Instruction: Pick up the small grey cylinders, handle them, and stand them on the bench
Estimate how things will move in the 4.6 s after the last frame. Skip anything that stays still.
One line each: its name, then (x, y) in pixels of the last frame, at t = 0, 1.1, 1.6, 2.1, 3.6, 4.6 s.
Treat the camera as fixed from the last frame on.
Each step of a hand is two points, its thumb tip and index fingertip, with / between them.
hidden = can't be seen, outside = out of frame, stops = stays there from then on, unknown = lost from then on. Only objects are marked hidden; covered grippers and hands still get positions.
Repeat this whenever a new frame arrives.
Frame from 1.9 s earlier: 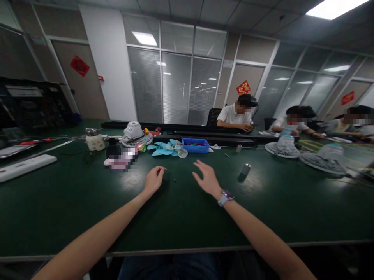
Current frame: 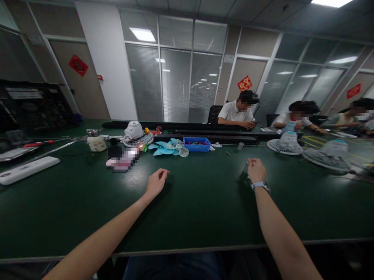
small grey metal cylinder: (247, 166) (247, 166) (247, 166) (271, 158) (210, 163) (211, 162)

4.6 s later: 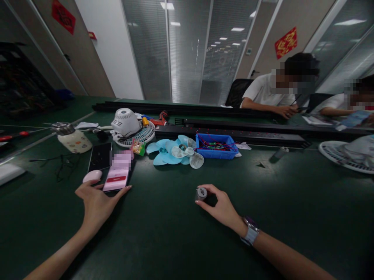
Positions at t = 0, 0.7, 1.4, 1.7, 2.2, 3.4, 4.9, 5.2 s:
small grey metal cylinder: (201, 194) (199, 193) (205, 195) (210, 197) (219, 194) (276, 175) (276, 175) (283, 179)
right hand: (266, 200)/(265, 185) (266, 200)/(265, 185) (265, 205)/(269, 195) (265, 206)/(270, 195) (268, 206)/(270, 193) (252, 203)/(248, 188) (352, 170)/(355, 173) (340, 175)/(351, 170)

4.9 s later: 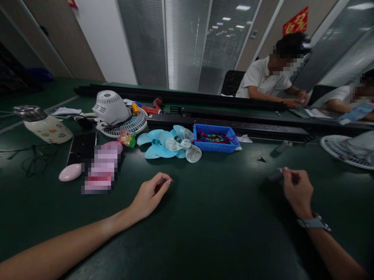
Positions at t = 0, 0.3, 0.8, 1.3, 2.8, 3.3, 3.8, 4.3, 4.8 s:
small grey metal cylinder: (276, 175) (282, 176) (203, 193) (194, 196) hidden (277, 183) stops
left hand: (236, 179)/(236, 178) (236, 179)/(237, 178) (238, 181)/(238, 177) (264, 190)/(268, 182) (239, 174)/(243, 175) (238, 173)/(242, 175) (240, 175)/(243, 177) stops
right hand: (356, 166)/(359, 168) (341, 171)/(354, 165) (269, 190)/(270, 178) (259, 194)/(261, 185) unknown

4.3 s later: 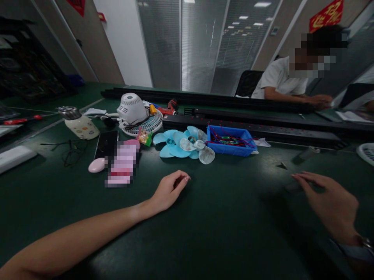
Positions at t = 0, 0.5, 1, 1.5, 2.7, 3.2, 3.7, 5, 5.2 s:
small grey metal cylinder: (294, 185) (294, 185) (294, 185) (266, 180) (212, 192) (255, 181) (305, 186) (301, 187) (301, 187)
left hand: (255, 175)/(257, 176) (255, 176)/(257, 177) (256, 176)/(257, 177) (258, 179)/(259, 176) (278, 182)/(279, 180) (261, 187)/(263, 181) (255, 172)/(259, 172) stops
right hand: (372, 172)/(372, 170) outside outside (332, 179)/(342, 167) (273, 197)/(276, 186) (320, 184)/(326, 172) (372, 182)/outside outside outside

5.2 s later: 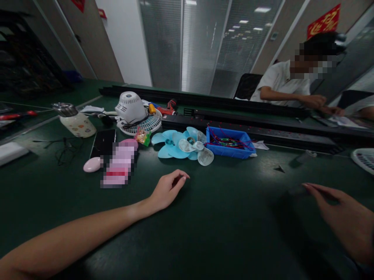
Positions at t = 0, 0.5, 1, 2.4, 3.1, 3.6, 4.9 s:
small grey metal cylinder: (299, 191) (299, 191) (297, 188) (219, 184) (286, 164) (288, 175) (288, 175)
left hand: (252, 174)/(255, 174) (253, 174)/(256, 175) (253, 175)/(256, 175) (272, 178)/(276, 178) (259, 179)/(264, 176) (257, 176)/(263, 174) (247, 188)/(247, 178)
right hand: outside outside (357, 184)/(368, 175) (275, 193)/(276, 182) (360, 179)/(364, 173) (349, 182)/(360, 172) outside/(370, 171)

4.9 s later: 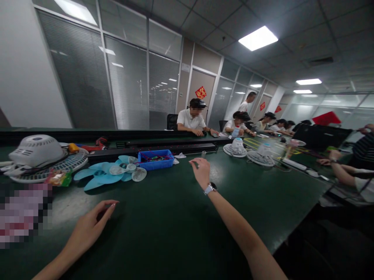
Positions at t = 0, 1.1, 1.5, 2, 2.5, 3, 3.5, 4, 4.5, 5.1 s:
small grey metal cylinder: (200, 170) (200, 170) (193, 179) (195, 195) (134, 220) (77, 277) (76, 273) (87, 270) (204, 196) (199, 205)
left hand: (176, 204)/(177, 200) (180, 205)/(181, 201) (181, 204)/(182, 201) (181, 204)/(182, 201) (192, 207)/(193, 203) (207, 212)/(210, 205) (198, 202)/(200, 200) (194, 222)/(196, 219) (187, 216)/(190, 210) (178, 214)/(184, 210)
right hand: (256, 158)/(256, 158) (268, 159)/(267, 161) (264, 164)/(266, 160) (263, 166)/(266, 159) (233, 184)/(234, 174) (202, 228)/(202, 208) (201, 230)/(203, 210) (213, 219)/(212, 202) (269, 173)/(273, 168) (189, 238)/(190, 219)

